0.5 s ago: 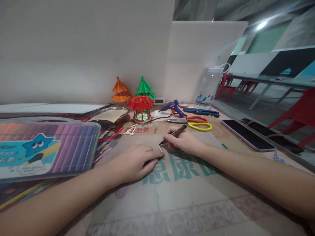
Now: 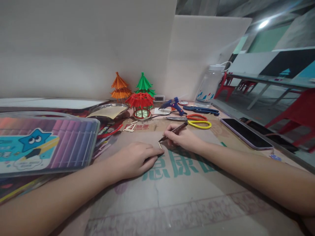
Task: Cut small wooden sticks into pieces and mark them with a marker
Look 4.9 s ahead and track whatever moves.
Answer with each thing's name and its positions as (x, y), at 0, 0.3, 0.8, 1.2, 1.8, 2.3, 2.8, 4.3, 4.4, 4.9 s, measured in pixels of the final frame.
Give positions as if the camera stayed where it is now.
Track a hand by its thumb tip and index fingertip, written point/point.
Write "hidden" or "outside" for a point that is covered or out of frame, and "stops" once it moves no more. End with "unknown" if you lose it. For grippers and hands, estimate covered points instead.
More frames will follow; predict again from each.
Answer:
left hand: (156, 159)/(164, 155) (155, 159)/(164, 155) (156, 158)/(164, 154) (155, 159)/(164, 154) (155, 158)/(164, 155) (155, 158)/(163, 153) (154, 152)/(160, 139) (155, 152)/(162, 145) stops

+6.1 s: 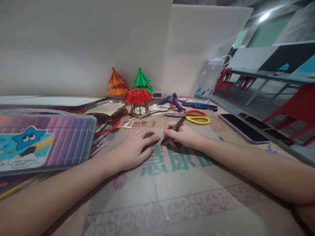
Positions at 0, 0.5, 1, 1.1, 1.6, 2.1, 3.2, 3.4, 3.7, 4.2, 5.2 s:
left hand: (153, 147)/(161, 141) (153, 148)/(161, 140) (153, 148)/(162, 140) (152, 148)/(162, 141) (153, 148)/(162, 140) (153, 148)/(161, 140) (153, 147)/(161, 142) (154, 150)/(164, 148) stops

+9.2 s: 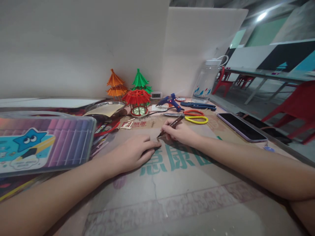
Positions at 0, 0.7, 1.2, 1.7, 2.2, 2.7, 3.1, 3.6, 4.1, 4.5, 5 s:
left hand: (154, 151)/(161, 147) (154, 151)/(162, 147) (156, 149)/(160, 138) (156, 150)/(162, 139) (156, 150)/(161, 140) (156, 149)/(161, 140) (155, 150)/(161, 140) (155, 149)/(161, 140) (154, 149)/(160, 141) (155, 150)/(158, 147) (155, 150)/(162, 145)
right hand: (162, 127)/(164, 132) (161, 129)/(164, 133) (161, 129)/(165, 134) (162, 132)/(164, 136) (162, 133)/(164, 137) (162, 131)/(164, 136) (162, 133)/(164, 138) (162, 134)/(164, 138) (164, 125)/(165, 130) (165, 121)/(167, 127) (163, 124)/(165, 129)

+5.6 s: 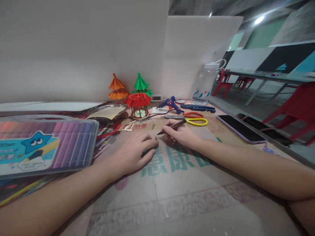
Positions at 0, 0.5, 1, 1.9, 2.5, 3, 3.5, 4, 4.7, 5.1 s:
brown marker pen: (172, 127) (170, 130) stops
right hand: (162, 128)/(164, 132) (160, 132)/(163, 135) (160, 133)/(163, 136) (159, 133)/(162, 137) stops

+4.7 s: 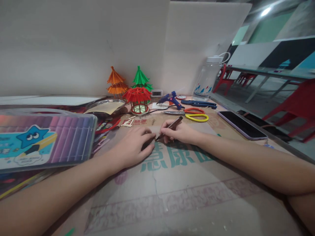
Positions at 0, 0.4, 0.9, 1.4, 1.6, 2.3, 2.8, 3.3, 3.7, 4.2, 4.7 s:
brown marker pen: (170, 128) (170, 127) (170, 128) (173, 122) (174, 121) (171, 123) (167, 125) stops
small wooden stick piece: (155, 140) (155, 140) (155, 140) (155, 140) (155, 140) (153, 136) (151, 135) (150, 135) stops
left hand: (154, 145)/(158, 140) (154, 144)/(157, 140) (154, 144)/(157, 140) (154, 145)/(153, 136) (154, 143)/(154, 133) (152, 141)/(152, 133) (152, 142)/(153, 142) (152, 141)/(152, 143) (152, 141)/(152, 143) (151, 142)/(149, 144) (149, 142)/(144, 146)
right hand: (159, 132)/(161, 134) (159, 131)/(161, 134) (159, 132)/(161, 135) (163, 121)/(164, 125) (163, 121)/(165, 125) (162, 125)/(163, 126) (159, 128)/(160, 128) (159, 129)/(159, 129) stops

